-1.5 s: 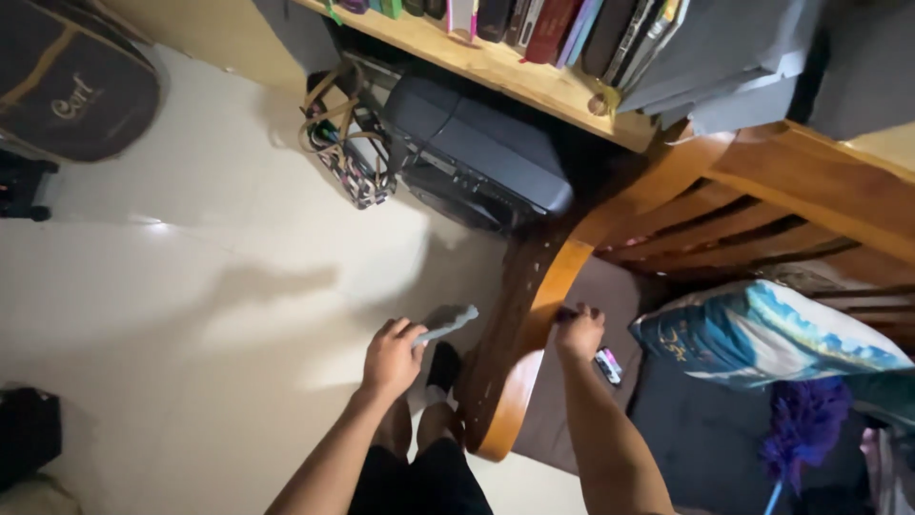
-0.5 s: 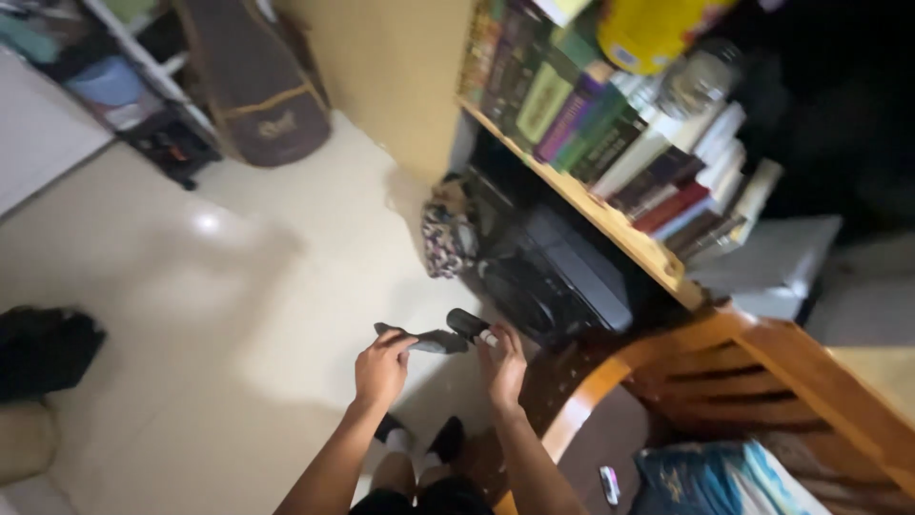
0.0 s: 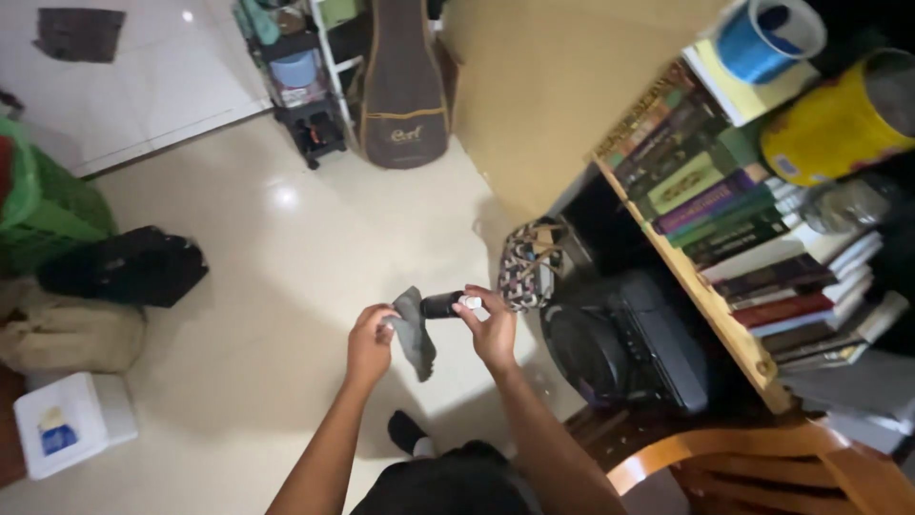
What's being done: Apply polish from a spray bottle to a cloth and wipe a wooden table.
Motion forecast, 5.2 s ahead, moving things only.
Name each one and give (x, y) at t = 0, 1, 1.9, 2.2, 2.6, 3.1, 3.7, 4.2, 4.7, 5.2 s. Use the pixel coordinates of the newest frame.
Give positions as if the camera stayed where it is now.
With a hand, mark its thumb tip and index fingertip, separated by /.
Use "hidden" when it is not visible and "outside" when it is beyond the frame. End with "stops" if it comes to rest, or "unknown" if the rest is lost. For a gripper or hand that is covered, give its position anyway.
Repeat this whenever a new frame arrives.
grey cloth: (413, 333) (275, 162) outside outside outside outside outside outside outside outside
black spray bottle with white nozzle: (448, 305) (309, 148) outside outside outside outside outside outside outside outside
left hand: (388, 331)/(398, 316) (249, 152)/(261, 141) (11, 2)/outside outside outside outside outside outside outside outside
right hand: (457, 305)/(468, 292) (285, 118)/(282, 117) outside outside outside outside outside outside outside outside

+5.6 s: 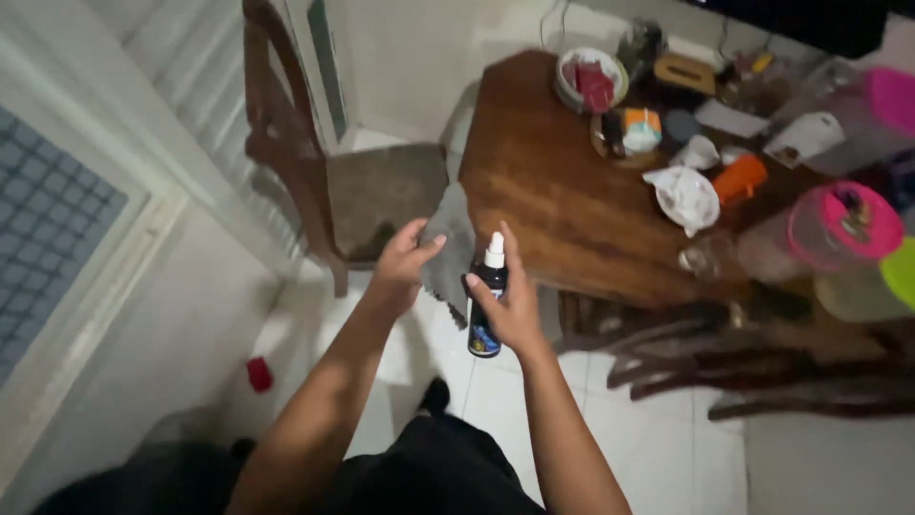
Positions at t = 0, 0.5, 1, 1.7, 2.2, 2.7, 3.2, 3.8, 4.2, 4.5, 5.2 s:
grey cloth: (450, 250) (488, 118) (503, 79) (532, 88) (527, 131) (493, 180) (506, 172) (503, 166) (458, 161) (401, 155) (335, 121)
black spray bottle with white nozzle: (488, 300) (504, 153) (498, 102) (520, 102) (537, 189) (583, 213) (587, 216) (587, 208) (587, 208) (587, 208) hidden
wooden chair with olive cushioned seat: (379, 203) (379, 203) (379, 203) (379, 203) (379, 203) (379, 203) (379, 203) (379, 203) (379, 203) (379, 203) (366, 103)
left hand: (440, 236)/(444, 222) (478, 120)/(486, 101) (496, 75)/(510, 64) (526, 87)/(541, 79) (513, 118)/(525, 111) (487, 169)/(494, 165) (501, 164)/(507, 163) (495, 153)/(496, 153) (434, 152)/(433, 148) (374, 133)/(362, 127) (265, 126)/(239, 110)
right hand: (469, 279)/(505, 224) (494, 139)/(522, 93) (498, 88)/(534, 53) (520, 89)/(561, 59) (522, 195)/(572, 155) (567, 215)/(590, 209) (576, 219)/(595, 211) (530, 244)/(531, 245) (483, 139)/(460, 152) (410, 133)/(401, 150) (339, 117)/(354, 141)

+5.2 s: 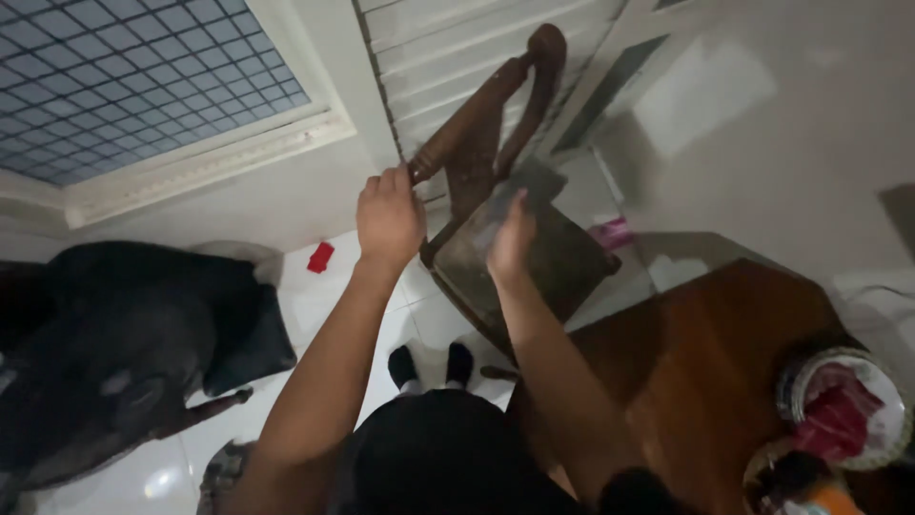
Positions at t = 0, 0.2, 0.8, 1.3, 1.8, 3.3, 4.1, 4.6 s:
grey cloth: (518, 203) (489, 160) (497, 144) (489, 146) (483, 159) (486, 165) (478, 180) (478, 180)
wooden chair with olive cushioned seat: (522, 265) (527, 255) (531, 249) (532, 247) (530, 246) (519, 261) stops
left hand: (410, 201)/(402, 168) (411, 206)/(403, 175) (442, 161)/(432, 134) (441, 159)/(428, 133) (438, 162)/(432, 125) (458, 166)/(452, 120) (457, 176)/(467, 98) (472, 171)/(471, 107)
right hand: (522, 205)/(516, 232) (475, 158)/(484, 160) (484, 147)/(470, 141) (492, 142)/(466, 139) (483, 150)/(470, 143) (445, 187)/(454, 170) (460, 197)/(457, 189) (465, 197)/(454, 197)

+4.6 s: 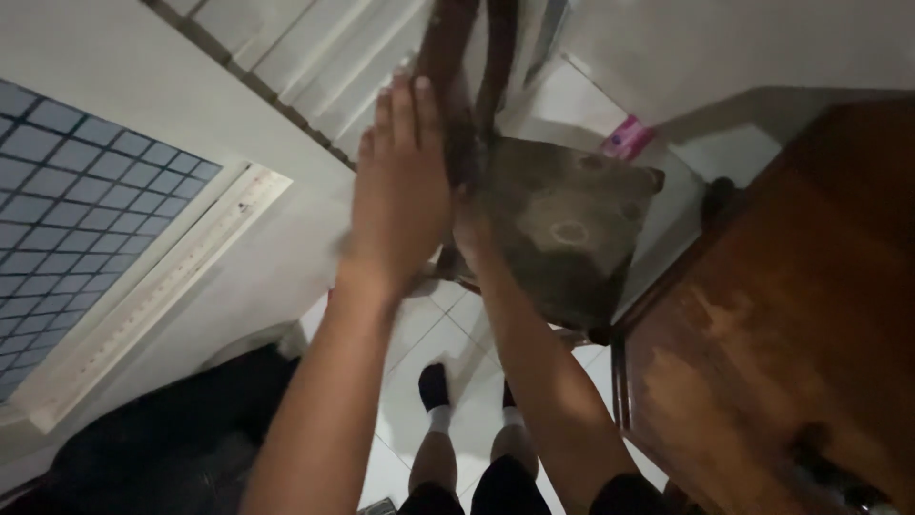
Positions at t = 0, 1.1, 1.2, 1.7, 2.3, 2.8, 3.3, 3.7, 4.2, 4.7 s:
grey cloth: (465, 160) (715, 475) (710, 453) (752, 376) (775, 334) (760, 337) (767, 343) (830, 324) (835, 324) (803, 349)
wooden chair with olive cushioned seat: (550, 232) (534, 217) stops
left hand: (461, 173)/(418, 82) (729, 448)/(733, 437) (707, 434)/(714, 427) (707, 401)/(738, 377) (748, 346)/(764, 316) (729, 358)/(748, 325) (732, 351)/(754, 328) (791, 334)/(810, 309) (790, 333)/(812, 311) (761, 359)/(788, 333)
right hand: (459, 189)/(445, 193) (755, 499)/(806, 467) (748, 486)/(779, 451) (733, 409)/(780, 381) (746, 352)/(784, 328) (728, 361)/(767, 343) (731, 362)/(775, 346) (799, 339)/(845, 326) (800, 341)/(846, 328) (773, 361)/(815, 353)

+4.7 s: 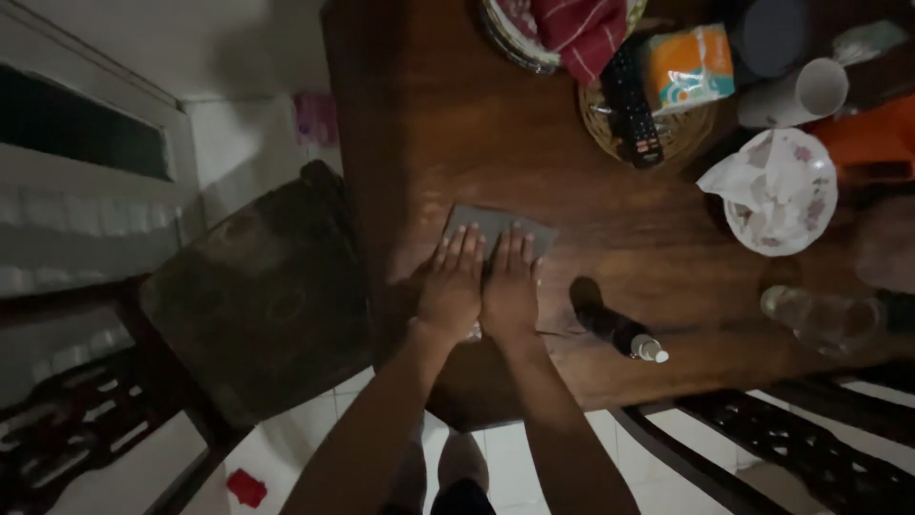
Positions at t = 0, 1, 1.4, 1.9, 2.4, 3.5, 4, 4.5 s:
grey cloth: (497, 240) (504, 229) (503, 241) (515, 167) (480, 259) (509, 195) (499, 260) (502, 165)
left hand: (478, 281)/(476, 238) (478, 260)/(484, 219) (485, 281)/(485, 238) (497, 203)/(495, 163) (464, 301)/(458, 264) (484, 259)/(486, 196) (484, 298)/(478, 266) (492, 200)/(479, 167)
right hand: (487, 273)/(509, 233) (499, 274)/(509, 225) (491, 280)/(510, 237) (504, 206)/(522, 160) (483, 297)/(492, 255) (504, 241)/(523, 190) (492, 290)/(511, 253) (490, 198)/(515, 156)

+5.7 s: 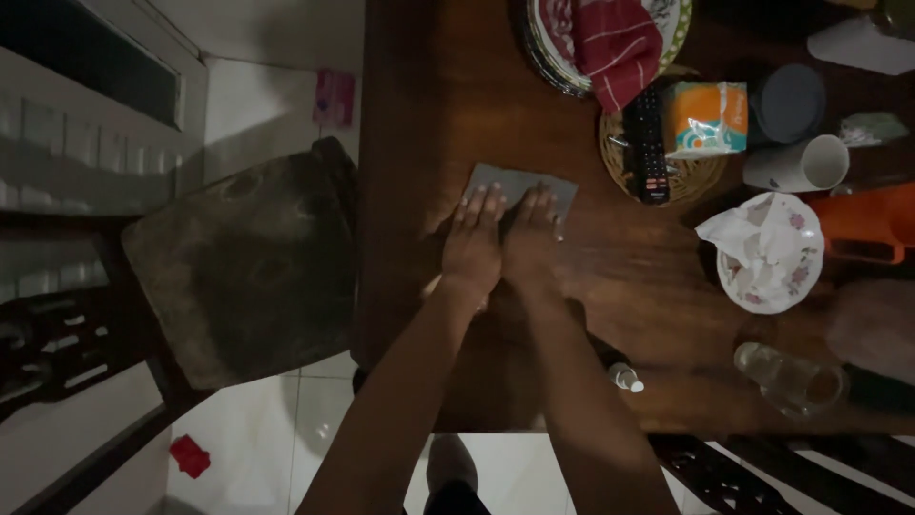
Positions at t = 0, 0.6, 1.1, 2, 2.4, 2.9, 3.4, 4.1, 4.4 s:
grey cloth: (519, 199) (502, 248) (510, 187) (525, 186) (462, 246) (388, 270) (407, 300) (415, 301) (408, 244)
left hand: (501, 230)/(497, 193) (483, 288)/(477, 247) (490, 225)/(488, 187) (497, 230)/(501, 189) (446, 288)/(435, 262) (401, 320)/(367, 296) (418, 344)/(387, 319) (427, 343)/(400, 317) (412, 287)/(389, 259)
right hand: (508, 226)/(537, 184) (501, 280)/(518, 236) (499, 220)/(532, 174) (511, 212)/(543, 177) (472, 271)/(475, 236) (417, 285)/(396, 249) (428, 314)/(412, 276) (436, 315)/(426, 276) (427, 264)/(417, 222)

